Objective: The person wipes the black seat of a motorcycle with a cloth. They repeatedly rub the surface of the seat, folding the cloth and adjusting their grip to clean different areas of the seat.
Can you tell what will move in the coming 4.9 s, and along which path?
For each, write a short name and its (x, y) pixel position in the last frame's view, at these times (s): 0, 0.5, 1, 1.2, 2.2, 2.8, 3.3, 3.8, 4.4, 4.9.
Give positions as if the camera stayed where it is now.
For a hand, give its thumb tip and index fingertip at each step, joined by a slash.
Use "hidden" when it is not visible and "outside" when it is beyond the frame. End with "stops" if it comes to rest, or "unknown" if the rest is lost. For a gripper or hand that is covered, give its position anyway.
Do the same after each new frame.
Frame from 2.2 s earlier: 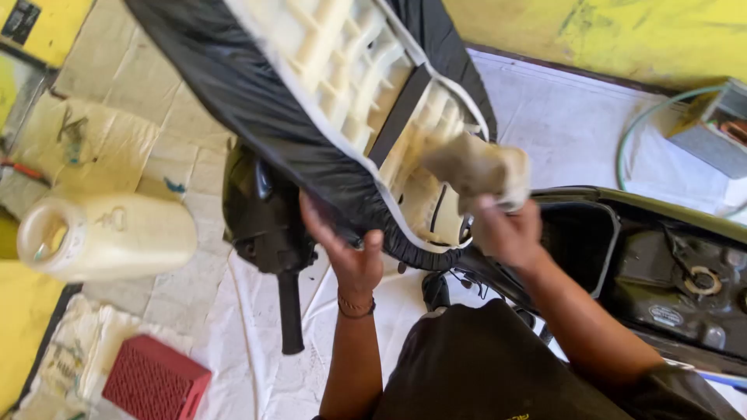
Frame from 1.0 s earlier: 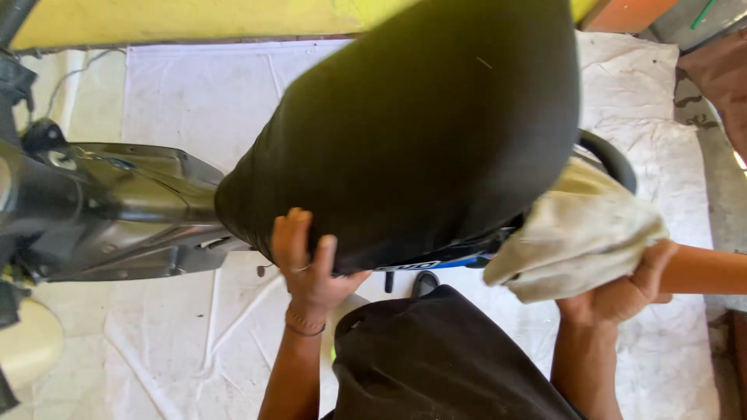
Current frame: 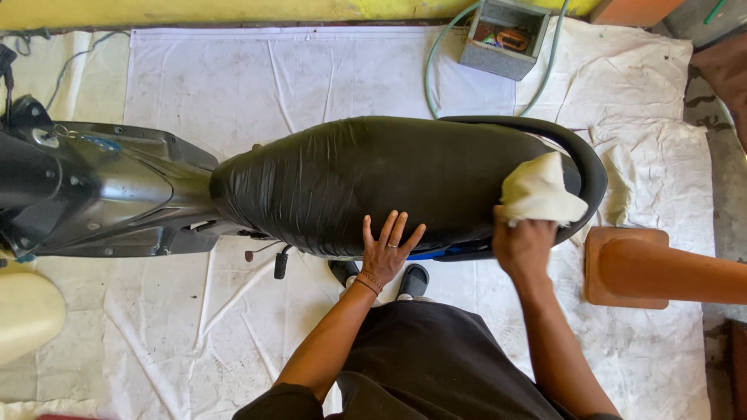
off-white cleaning cloth: (540, 192) (444, 185) (479, 162) (458, 145) (431, 147) (236, 162) (303, 155) (218, 193) (206, 239) (202, 200)
left hand: (404, 237)/(424, 226) (385, 232)/(375, 207) (314, 191)/(297, 171) (314, 189)/(296, 169) (243, 172)/(233, 160) (210, 190)/(205, 181) (198, 195)/(199, 185) (173, 225)/(178, 219) (197, 249)/(193, 241) (227, 198)/(235, 203)
right hand: (499, 208)/(506, 205) (451, 214)/(442, 217) (441, 176)/(450, 153) (419, 165)/(423, 137) (399, 157)/(409, 137) (235, 149)/(259, 156) (260, 163)/(270, 157) (216, 240)/(219, 234) (200, 188)/(201, 176) (292, 198)/(293, 172)

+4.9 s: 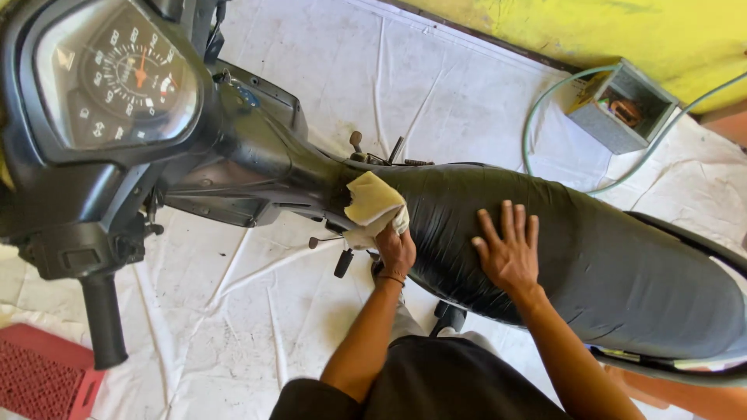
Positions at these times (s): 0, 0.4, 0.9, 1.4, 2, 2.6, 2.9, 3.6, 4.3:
off-white cleaning cloth: (375, 208) (413, 297) (418, 264) (466, 306) (605, 351) (642, 323) outside (636, 309) (690, 328)
left hand: (407, 217)/(405, 221) (423, 296)/(418, 285) (454, 280)/(425, 273) (494, 322)/(480, 305) (579, 336)/(582, 321) (626, 293)/(619, 280) (723, 330)/(726, 310) (606, 270)/(609, 271) (664, 312)/(639, 272)
right hand: (472, 241)/(479, 213) (445, 253)/(442, 225) (499, 258)/(485, 235) (583, 315)/(569, 289) (654, 367)/(652, 310) (680, 306)/(693, 272) outside (679, 302)/(674, 292) (720, 331)/outside

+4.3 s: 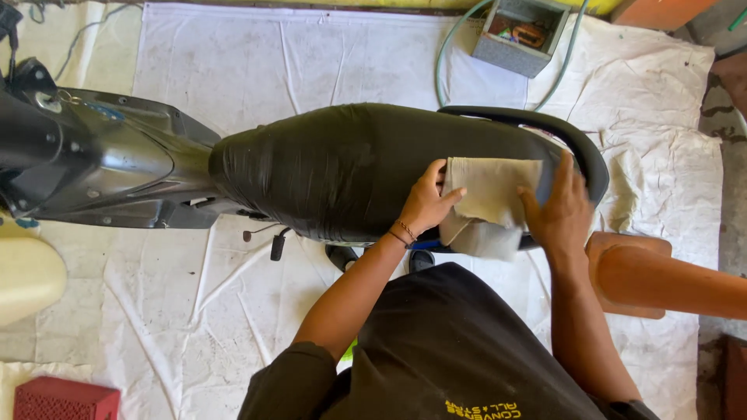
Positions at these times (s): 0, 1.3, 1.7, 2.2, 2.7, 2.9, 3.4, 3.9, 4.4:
off-white cleaning cloth: (490, 201) (538, 169) (488, 165) (468, 193) (448, 182) (467, 198) (461, 157) (499, 115) (440, 199)
left hand: (462, 193)/(444, 165) (404, 179)/(385, 153) (405, 178)/(383, 153) (392, 174)/(379, 148) (390, 173)/(378, 150) (388, 173)/(377, 150) (384, 174)/(374, 151) (380, 174)/(371, 152) (373, 177)/(365, 155)
right hand: (512, 194)/(552, 157) (532, 191)/(532, 176) (457, 187)/(476, 146) (485, 198)/(482, 205) (448, 212)/(428, 185) (482, 204)/(484, 211) (443, 186)/(427, 153) (495, 130)/(492, 122) (446, 229)/(425, 207)

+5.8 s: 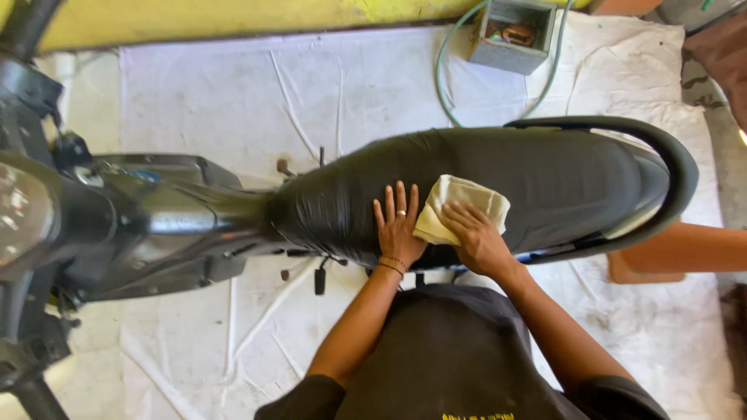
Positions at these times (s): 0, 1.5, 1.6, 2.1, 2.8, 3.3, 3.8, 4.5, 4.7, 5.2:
off-white cleaning cloth: (462, 210) (418, 185) (423, 217) (414, 141) (407, 130) (407, 236) (384, 172) (444, 212) (420, 239) (408, 161)
left hand: (426, 223)/(415, 188) (392, 227)/(374, 203) (381, 227)/(370, 203) (361, 209)/(345, 186) (363, 210)/(349, 186) (350, 216)/(343, 192) (348, 215)/(343, 193) (349, 211)/(342, 188) stops
right hand: (454, 237)/(441, 214) (411, 213)/(395, 189) (419, 245)/(399, 225) (414, 184)/(405, 147) (410, 149)/(403, 125) (416, 253)/(393, 235) (384, 198)/(371, 173) (449, 238)/(444, 223) (413, 271)/(405, 244) (414, 184)/(408, 154)

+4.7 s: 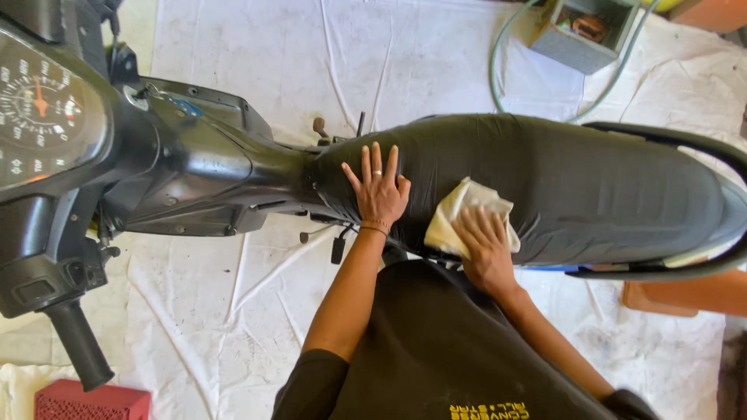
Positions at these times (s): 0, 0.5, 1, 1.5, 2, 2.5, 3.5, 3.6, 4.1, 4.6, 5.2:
off-white cleaning cloth: (470, 219) (480, 134) (452, 200) (441, 147) (471, 152) (437, 192) (371, 120) (426, 107) (470, 130) (522, 130) (475, 249)
left hand: (400, 177)/(395, 147) (400, 175)/(393, 148) (399, 176)/(391, 149) (395, 172)/(392, 148) (391, 174)/(390, 153) (385, 174)/(385, 152) (361, 180)/(337, 154) (381, 181)/(364, 153) (443, 179)/(436, 149) (458, 178)/(449, 148) (451, 173)/(445, 147)
right hand: (456, 251)/(454, 221) (479, 160)/(481, 126) (460, 219)/(444, 196) (431, 175)/(422, 150) (468, 152)/(462, 138) (443, 220)/(425, 198) (372, 115)/(380, 123) (441, 93)/(444, 102) (456, 152)/(452, 130) (522, 130)/(524, 124) (474, 271)/(462, 249)

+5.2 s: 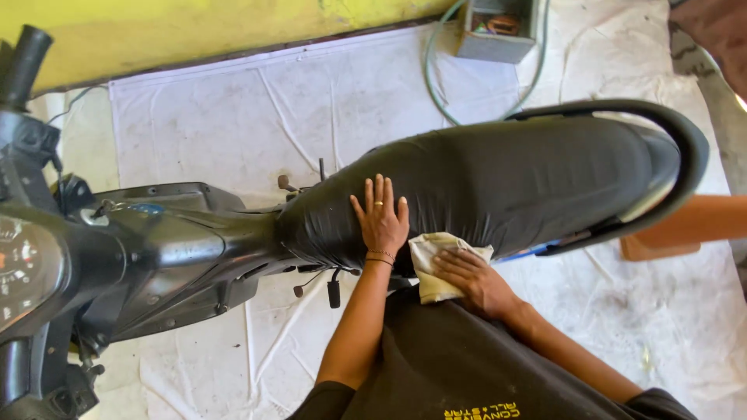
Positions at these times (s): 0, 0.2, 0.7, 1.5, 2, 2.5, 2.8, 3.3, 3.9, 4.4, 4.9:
off-white cleaning cloth: (446, 265) (461, 261) (452, 272) (501, 256) (580, 228) (572, 261) (669, 185) (593, 232) (655, 154) (699, 162) (613, 128)
left hand: (404, 199)/(390, 177) (404, 198)/(391, 177) (403, 198)/(392, 177) (469, 202)/(467, 180) (479, 188)/(468, 166) (509, 192)/(494, 169) (536, 185)/(520, 163) (545, 181)/(524, 160) (576, 174)/(563, 149) (543, 160)/(525, 140) (521, 168)/(513, 145)
right hand: (451, 286)/(434, 269) (473, 284)/(463, 259) (461, 298)/(440, 271) (493, 287)/(486, 252) (583, 256)/(580, 242) (593, 280)/(571, 262) (670, 192)/(678, 183) (608, 259)/(591, 231) (638, 194)/(641, 160) (707, 162)/(693, 161) (582, 140)/(578, 121)

